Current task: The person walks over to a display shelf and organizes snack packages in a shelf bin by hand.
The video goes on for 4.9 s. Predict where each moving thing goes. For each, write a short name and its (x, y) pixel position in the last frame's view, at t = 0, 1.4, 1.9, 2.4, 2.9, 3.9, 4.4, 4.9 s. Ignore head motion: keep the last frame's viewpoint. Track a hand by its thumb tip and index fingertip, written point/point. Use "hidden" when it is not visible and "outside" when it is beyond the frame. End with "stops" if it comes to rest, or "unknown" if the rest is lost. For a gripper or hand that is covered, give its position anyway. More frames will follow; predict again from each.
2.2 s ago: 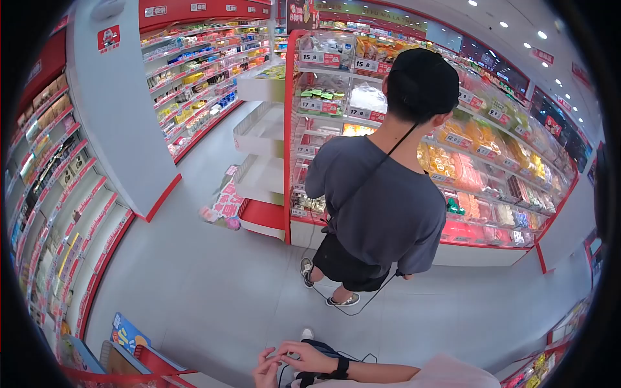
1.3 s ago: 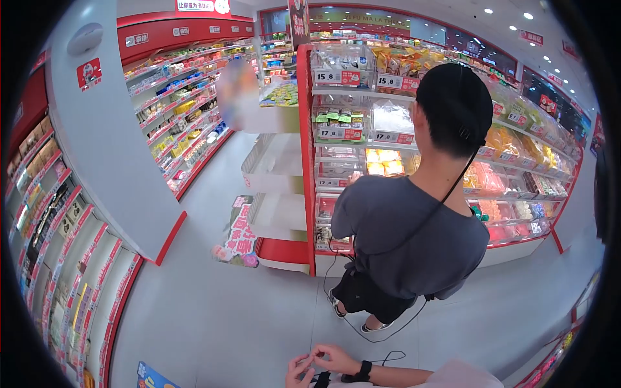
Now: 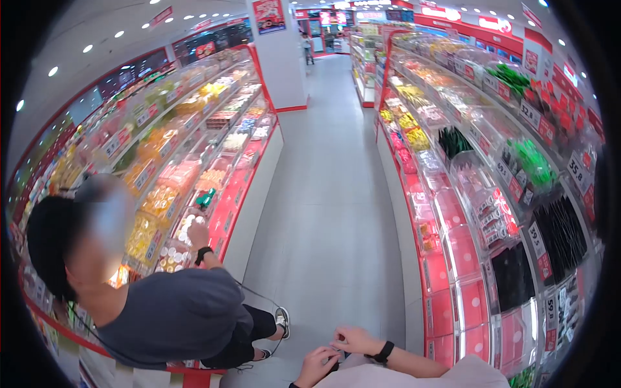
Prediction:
pink jelly stick packet: hidden hidden hidden hidden hidden (180, 173) (200, 167) (205, 167)

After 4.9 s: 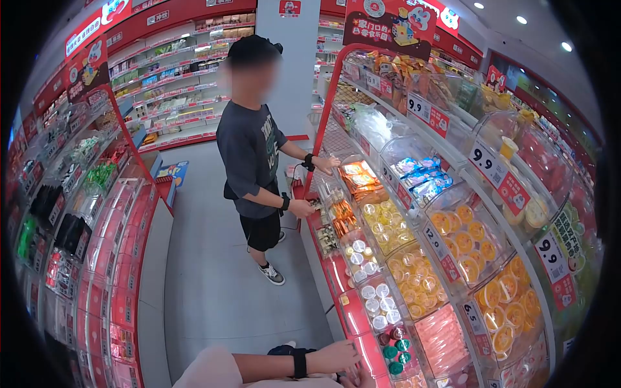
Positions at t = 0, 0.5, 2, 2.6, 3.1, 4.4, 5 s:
left hand: (345, 372)/(354, 359) (348, 383)/(356, 327) (347, 378)/(352, 374) (352, 376)/(359, 373) stops
right hand: (347, 380)/(352, 374) (336, 370)/(341, 361) (345, 375)/(351, 369) (353, 373)/(359, 368) (359, 370)/(359, 370) (362, 365)/(361, 365) (359, 368)/(355, 369)

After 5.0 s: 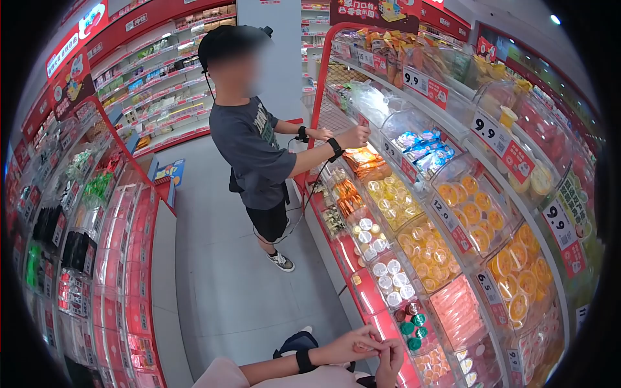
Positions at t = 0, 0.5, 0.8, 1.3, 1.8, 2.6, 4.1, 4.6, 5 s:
pink jelly stick packet: (375, 345) (373, 346) (373, 343) (366, 338) (366, 339) (366, 342) (440, 320) (447, 322) (422, 336)
left hand: (374, 355)/(385, 349) (373, 355)/(385, 349) (371, 347)/(381, 341) (364, 335)/(374, 328) (367, 337)/(378, 330) (369, 341)/(380, 333) (361, 294)/(360, 270) (344, 266)/(348, 245) (390, 293)/(397, 293)
right hand: (383, 348)/(379, 349) (381, 348)/(377, 349) (380, 347)/(377, 345) (350, 354)/(356, 338) (352, 355)/(358, 342) (353, 356)/(356, 345) (432, 335)/(439, 332) (436, 315)/(455, 314) (417, 331)/(423, 332)

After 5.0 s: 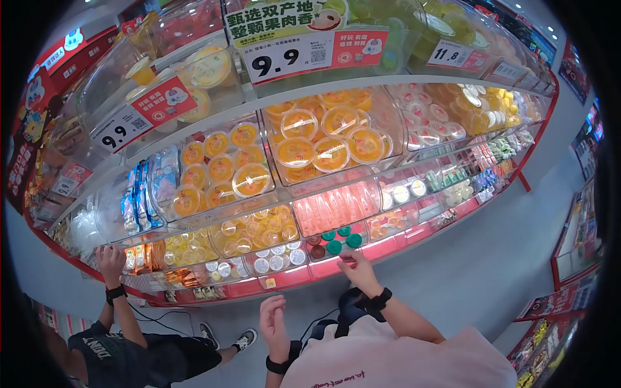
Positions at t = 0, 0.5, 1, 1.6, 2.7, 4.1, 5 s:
pink jelly stick packet: (346, 258) (328, 225) (320, 224) (332, 221) (334, 216) hidden hidden
left hand: (281, 309)/(283, 301) (336, 229)/(328, 223) (329, 222)/(320, 222) (329, 222)/(324, 226) (329, 222)/(322, 226) (344, 231)/(330, 216) (340, 233)/(329, 218)
right hand: (338, 264)/(342, 255) (365, 239)/(364, 234) (369, 229)/(367, 228) (340, 221)/(335, 214) stops

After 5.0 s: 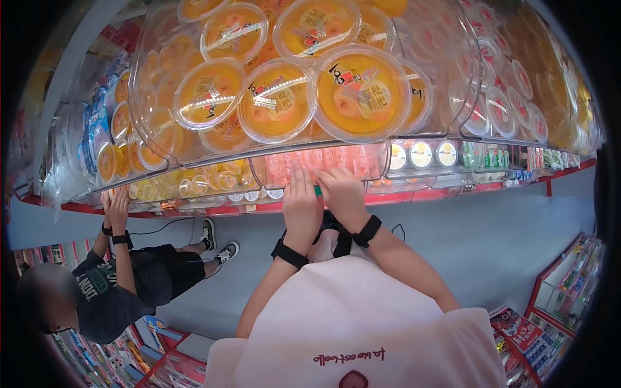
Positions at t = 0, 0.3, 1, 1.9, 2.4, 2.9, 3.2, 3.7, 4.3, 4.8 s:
left hand: (318, 193)/(306, 169) (318, 194)/(305, 169) (315, 196)/(305, 171) (309, 193)/(284, 168) (317, 197)/(301, 170) (319, 199)/(314, 172) (317, 197)/(312, 170) (315, 199)/(312, 173) (315, 197)/(311, 174) (313, 200)/(307, 173)
right hand: (320, 182)/(317, 172) (319, 178)/(318, 173) (316, 183)/(311, 172) (339, 175)/(347, 159) (335, 173)/(343, 152) (327, 176)/(336, 161) (318, 172)/(328, 157) (321, 175)/(328, 160) (320, 178)/(322, 164) (321, 179)/(319, 164)

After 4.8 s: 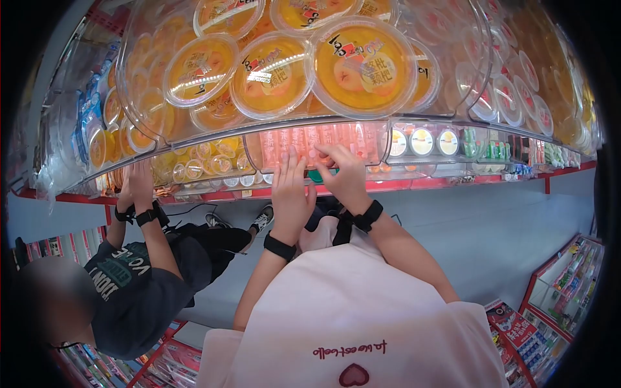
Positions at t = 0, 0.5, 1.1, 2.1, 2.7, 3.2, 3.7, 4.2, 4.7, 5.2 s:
right hand: (318, 163)/(316, 148) (313, 165)/(310, 148) (312, 167)/(306, 149) (358, 152)/(356, 128) (344, 150)/(353, 133) (354, 148)/(356, 129) (341, 163)/(335, 150) (354, 146)/(358, 139) (327, 156)/(334, 142) (319, 160)/(324, 145)

